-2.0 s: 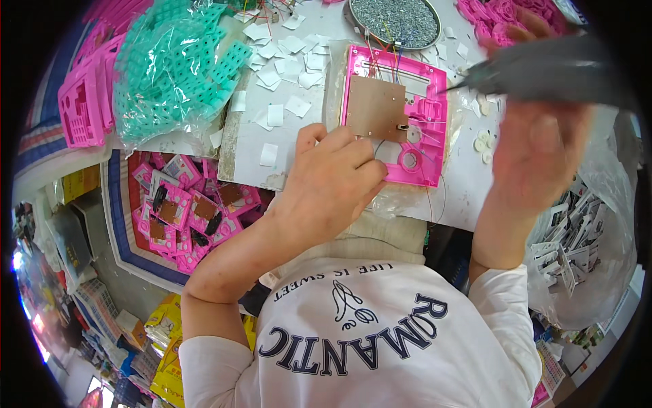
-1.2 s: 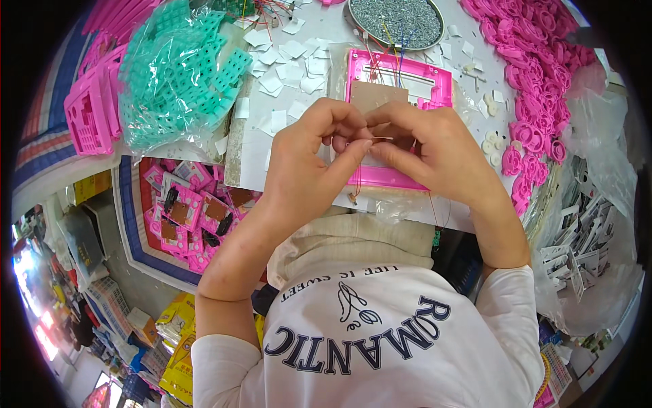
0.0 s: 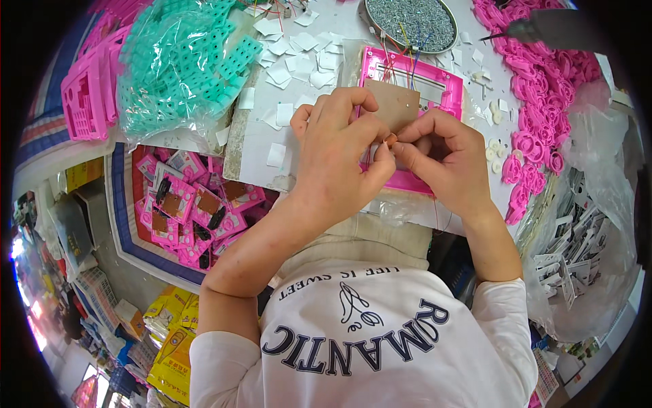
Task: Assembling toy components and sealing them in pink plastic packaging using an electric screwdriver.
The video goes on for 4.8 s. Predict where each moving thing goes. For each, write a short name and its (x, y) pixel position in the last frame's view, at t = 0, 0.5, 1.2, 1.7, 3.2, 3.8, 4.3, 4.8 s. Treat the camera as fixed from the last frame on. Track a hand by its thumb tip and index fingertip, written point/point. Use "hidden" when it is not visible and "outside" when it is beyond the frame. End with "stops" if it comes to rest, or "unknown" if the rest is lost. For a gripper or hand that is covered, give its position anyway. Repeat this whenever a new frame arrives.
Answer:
small brown board with red wires: hidden hidden (359, 195) (358, 196) (365, 144) hidden hidden hidden
left hand: (373, 149)/(383, 139) (369, 152)/(375, 139) (379, 142)/(385, 136) (377, 141)/(382, 132) (356, 96)/(356, 114) (339, 116)/(370, 126) (380, 184)/(407, 174) (407, 180)/(411, 174)
right hand: (398, 147)/(402, 143) (402, 142)/(405, 134) (391, 161)/(396, 152) (390, 170)/(389, 159) (374, 192)/(363, 151) (373, 188)/(371, 147) (421, 190)/(431, 168) (423, 196)/(433, 168)

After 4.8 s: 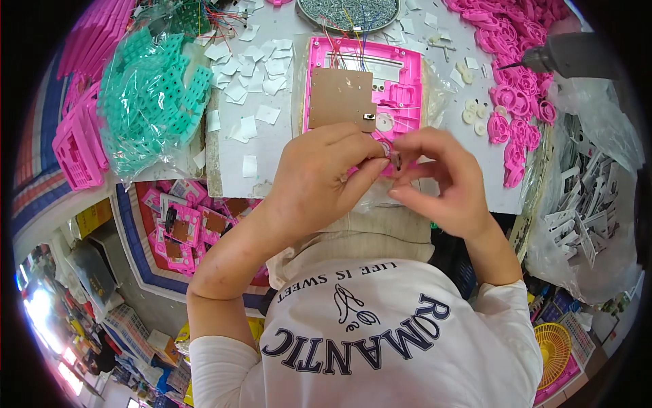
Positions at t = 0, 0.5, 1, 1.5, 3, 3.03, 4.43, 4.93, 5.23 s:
left hand: (375, 163)/(377, 156) (364, 172)/(370, 162) (374, 197)/(390, 171) (376, 206)/(397, 177) (311, 71)/(312, 61) (313, 75)/(313, 65) (329, 46)/(315, 5) (332, 65)/(310, 27) (327, 62)/(305, 36)
right hand: (394, 175)/(394, 144) (408, 181)/(412, 172) (408, 178)/(412, 168) (420, 188)/(412, 173) (351, 36)/(322, 30) (348, 39)/(318, 34) (393, 80)/(394, 73) (388, 86)/(391, 78) (390, 88)/(393, 80)

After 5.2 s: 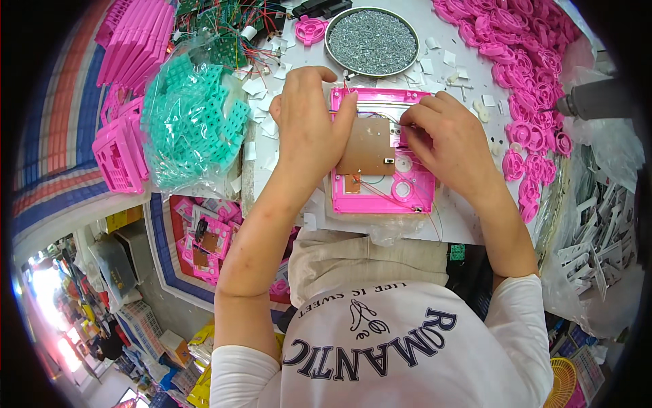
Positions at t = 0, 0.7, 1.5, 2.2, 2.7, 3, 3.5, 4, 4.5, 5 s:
left hand: (354, 104)/(334, 79) (352, 94)/(362, 65) (359, 88)/(353, 78) (384, 127)/(389, 120) (395, 134)/(392, 128) (390, 120)/(387, 113) (394, 120)/(386, 116) (390, 118)/(388, 114) (391, 114)/(388, 109) (393, 101)/(394, 95)
right hand: (410, 131)/(412, 123) (406, 133)/(406, 123) (411, 119)/(416, 118) (411, 160)/(415, 154) (415, 153)/(415, 144) (417, 145)/(416, 136) (415, 134)/(412, 125) (408, 131)/(410, 122) (414, 155)/(402, 132) (419, 159)/(407, 134)

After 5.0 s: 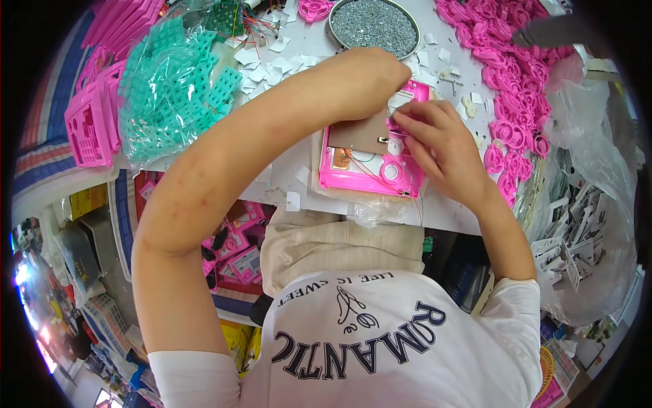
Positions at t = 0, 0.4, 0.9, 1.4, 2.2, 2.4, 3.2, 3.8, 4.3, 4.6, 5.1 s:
long black plastic part: hidden hidden hidden hidden hidden outside (380, 130) (380, 134) (380, 135) (379, 134) (383, 139)
left hand: (389, 85)/(389, 80) (351, 67)/(329, 53) (362, 86)/(361, 78) (365, 101)/(367, 97) (357, 101)/(357, 93) (357, 96)/(360, 85) (353, 107)/(353, 97) (365, 114)/(372, 107) (364, 114)/(373, 106) (365, 116)/(371, 109) (362, 119)/(366, 114)
right hand: (410, 143)/(401, 118) (409, 129)/(400, 114) (380, 79)/(384, 72) (426, 102)/(410, 63) outside outside (400, 154)/(397, 104) (402, 153)/(396, 107) (401, 152)/(393, 109) (400, 150)/(394, 107) (402, 163)/(385, 117)

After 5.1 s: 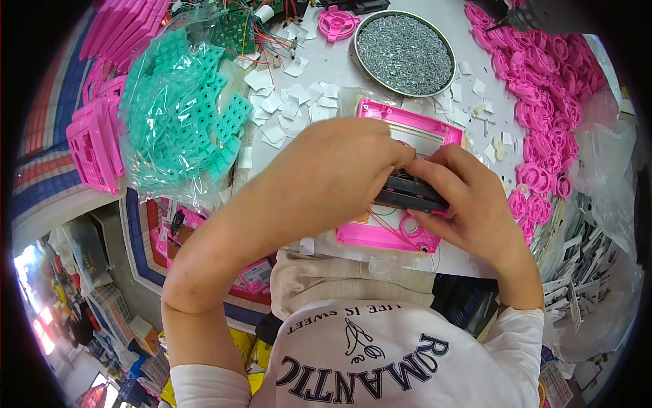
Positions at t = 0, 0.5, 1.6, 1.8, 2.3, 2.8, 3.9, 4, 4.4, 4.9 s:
left hand: (386, 171)/(390, 164) (390, 171)/(383, 169) (418, 66)/(412, 66) (408, 82)/(400, 80) (374, 173)/(384, 165) (381, 161)/(389, 153) (375, 161)/(378, 154) (376, 165)/(379, 157) (384, 166)/(387, 158) (382, 173)/(390, 162)

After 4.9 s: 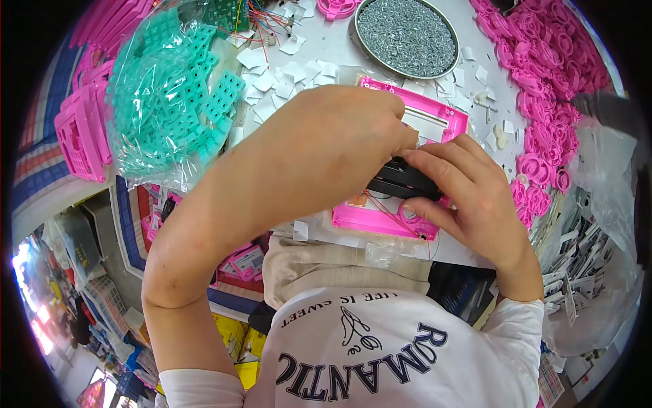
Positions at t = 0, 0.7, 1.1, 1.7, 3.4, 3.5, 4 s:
grey electric screwdriver: (611, 110) (611, 110) (611, 110) (619, 127) (554, 248) (553, 248) (528, 276)
long black plastic part: (401, 180) (396, 179) (395, 173) (387, 166) (404, 169) (406, 171) (415, 175)
left hand: (383, 155)/(392, 144) (385, 152)/(376, 142) (385, 139)/(371, 132) (413, 31)/(402, 27) (391, 197)/(380, 156) (392, 199)/(379, 157) (392, 204)/(382, 160)

